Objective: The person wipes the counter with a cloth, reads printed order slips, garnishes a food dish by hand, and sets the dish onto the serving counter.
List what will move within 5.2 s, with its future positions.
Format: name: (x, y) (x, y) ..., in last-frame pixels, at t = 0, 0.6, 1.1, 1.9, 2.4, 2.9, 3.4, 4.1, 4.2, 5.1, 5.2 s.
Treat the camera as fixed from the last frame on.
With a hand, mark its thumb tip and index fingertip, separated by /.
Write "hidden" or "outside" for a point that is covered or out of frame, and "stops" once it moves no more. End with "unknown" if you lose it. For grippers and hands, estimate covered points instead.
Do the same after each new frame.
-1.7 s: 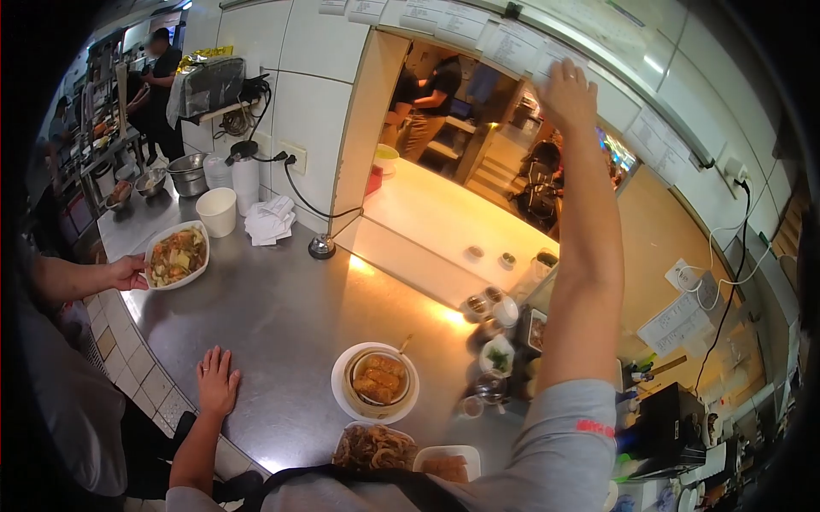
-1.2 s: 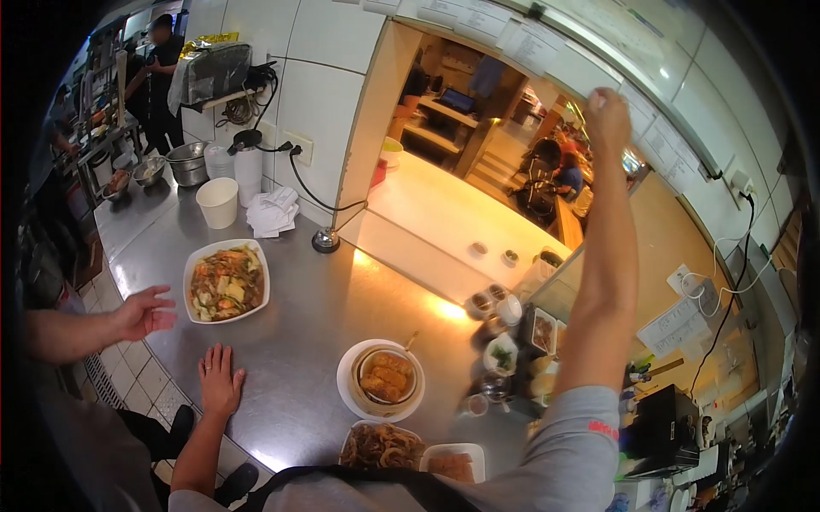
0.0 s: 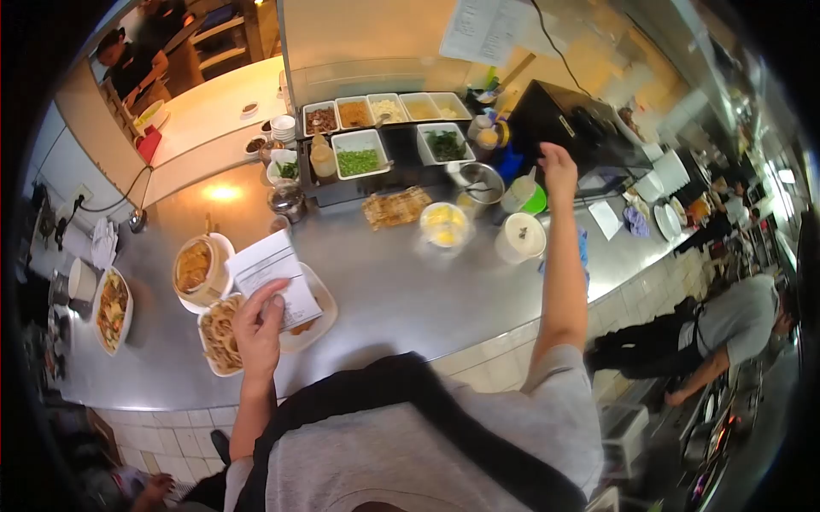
printed order slip: (275, 279) (438, 201) (439, 159) (453, 141) (436, 20) outside outside outside stops
left hand: (280, 300)/(282, 284) (436, 220)/(445, 199) (437, 176)/(437, 138) (442, 146)/(469, 128) (416, 136)/(418, 108) (342, 259)/(336, 244) (347, 137)/(350, 122) outside outside unknown
right hand: (545, 148)/(540, 145) (509, 149)/(508, 149) (517, 167)/(517, 168) (479, 114)/(460, 99) outside outside outside outside unknown

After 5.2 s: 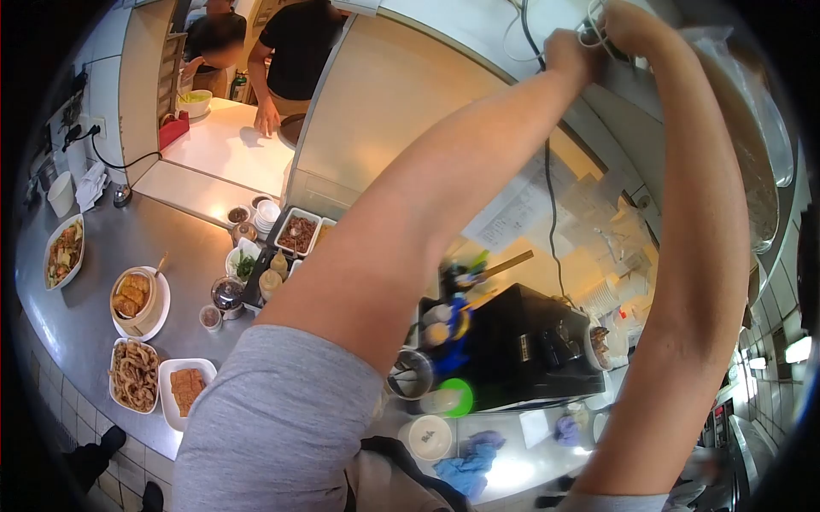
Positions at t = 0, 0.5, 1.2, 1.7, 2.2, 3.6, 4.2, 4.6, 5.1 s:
white bowl of stir-fried vegetables and shrimp: (65, 251) (65, 251) (65, 251) (65, 251) (65, 251) (60, 352) (174, 415) (282, 458) (275, 423)
white charging cable: (594, 31) (586, 48) hidden hidden hidden hidden hidden hidden hidden
left hand: (605, 41)/(587, 47) (603, 72)/(599, 66) (569, 146)/(554, 103) (216, 496)/(217, 504) (62, 318)/(66, 316) (60, 399)/(58, 384) (131, 446)/(141, 427) (232, 474)/(242, 468) (233, 454)/(241, 435)
right hand: (611, 40)/(618, 43) (605, 37)/(612, 45) (594, 47)/(599, 44) (408, 241)/(404, 217) (236, 427)/(227, 412) (304, 289)/(305, 286) (230, 402)/(231, 398) (270, 456)/(268, 447) (283, 433)/(278, 423)

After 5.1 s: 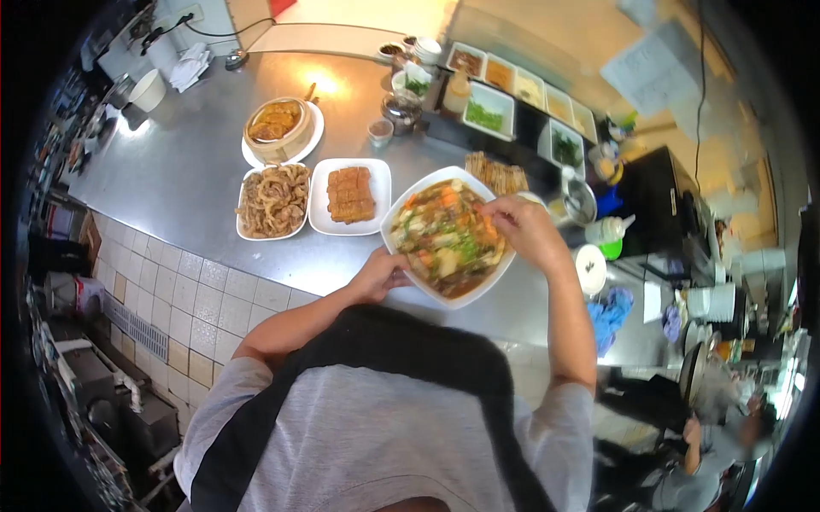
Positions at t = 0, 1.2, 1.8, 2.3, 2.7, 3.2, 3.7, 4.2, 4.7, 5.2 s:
white bowl of stir-fried vegetables and shrimp: (450, 237) (436, 204) stops
left hand: (409, 265)/(416, 246) (255, 233)/(253, 224) (255, 240)/(253, 229) (230, 249)/(229, 239) (289, 156)/(293, 138) (588, 31)/(586, 18) (622, 21)/(619, 11) (620, 18)/(618, 17) (620, 30)/(601, 18) (477, 277)/(489, 248)
right hand: (496, 221)/(490, 211) (478, 67)/(475, 66) (485, 56)/(485, 55) (461, 174)/(460, 170) (460, 201)/(456, 196) (650, 54)/(648, 48) (639, 25)/(637, 29) (633, 22)/(631, 23) (642, 41)/(641, 44) (655, 301)/(654, 282)

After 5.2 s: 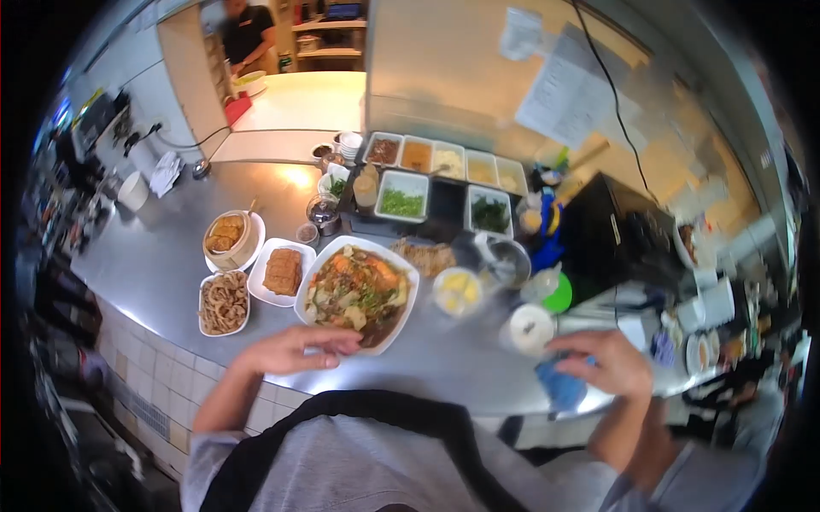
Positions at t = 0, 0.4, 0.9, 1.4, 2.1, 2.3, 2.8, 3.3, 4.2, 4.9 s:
printed order slip: hidden hidden hidden (129, 26) (165, 2) (154, 13) (137, 51) (132, 230) (433, 275) (437, 259)
blue cloth: (562, 381) (563, 372) (546, 382) hidden hidden hidden hidden (536, 376) stops
left hand: (338, 364)/(357, 337) (282, 406)/(292, 392) (271, 414)/(280, 399) (177, 340)/(180, 332) (140, 280)/(141, 277) (141, 280)/(141, 277) (142, 280)/(142, 277) (138, 244)/(158, 231) (414, 282)/(414, 267) (418, 269)/(419, 257)
right hand: (565, 358)/(560, 337) (564, 370)/(582, 360) (525, 379)/(536, 376) (356, 194)/(364, 186) outside outside (163, 40)/(172, 33) (152, 244)/(154, 225) (577, 262)/(574, 255) (560, 240)/(558, 239)

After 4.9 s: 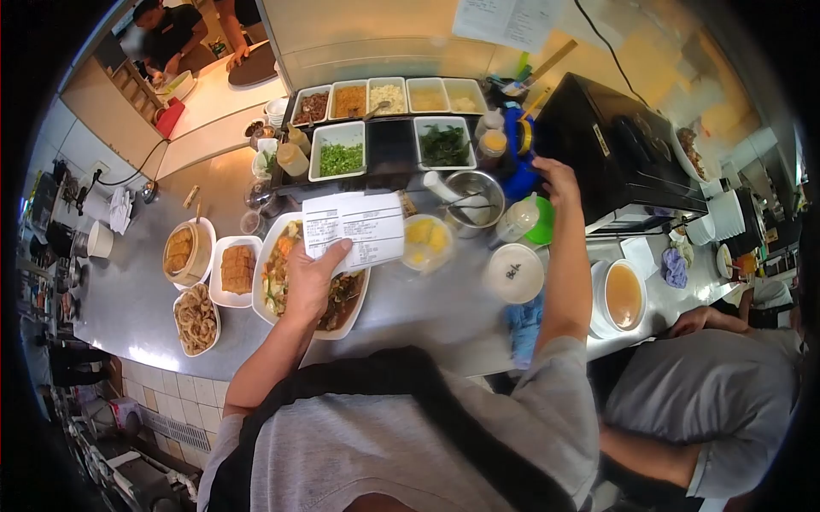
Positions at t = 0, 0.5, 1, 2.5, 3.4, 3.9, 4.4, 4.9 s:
printed order slip: (355, 230) (355, 233) (361, 262) outside stops
short printed order slip: hidden hidden hidden (222, 266) (235, 240) (300, 236) (323, 232) (328, 240)
left hand: (347, 243)/(346, 227) (345, 251)/(352, 233) (356, 272)/(368, 249) (233, 270)/(231, 263) (242, 249)/(241, 237) (305, 249)/(263, 198) (324, 252)/(328, 220) (323, 261)/(341, 234)
right hand: (534, 160)/(533, 160) (532, 163)/(537, 164) (397, 251)/(410, 241) outside (388, 10)/(395, 9) (536, 156)/(537, 163) (535, 168)/(533, 171) (524, 146)/(521, 147)

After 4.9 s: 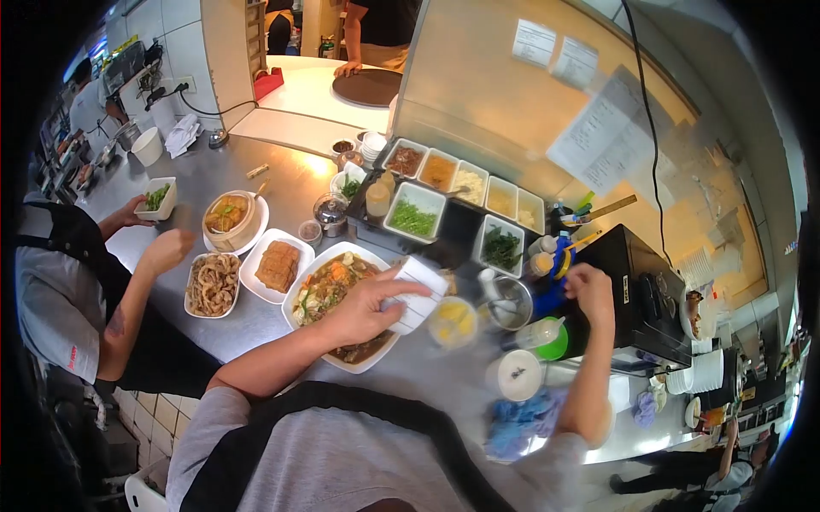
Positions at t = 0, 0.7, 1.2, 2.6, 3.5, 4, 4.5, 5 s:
white bowl of stir-fried vegetables and shrimp: (342, 305) (342, 305) (342, 305) (342, 305) (342, 305) (342, 305) (338, 324) (326, 344)
short printed order slip: (416, 294) (372, 245) (462, 60) (449, 19) hidden hidden hidden hidden
left hand: (400, 307)/(427, 294) (353, 276)/(378, 254) (286, 263)/(293, 243) (179, 326)/(167, 321) (183, 300)/(189, 288) (267, 322)/(284, 325) (280, 348)/(291, 340) (270, 375)/(277, 357)
right hand: (572, 279)/(568, 278) (405, 228)/(409, 224) (479, 41)/(478, 40) (469, 40)/(477, 43) (374, 399)/(376, 401) (407, 342)/(410, 334) (432, 301)/(434, 296) (415, 306)/(414, 300)

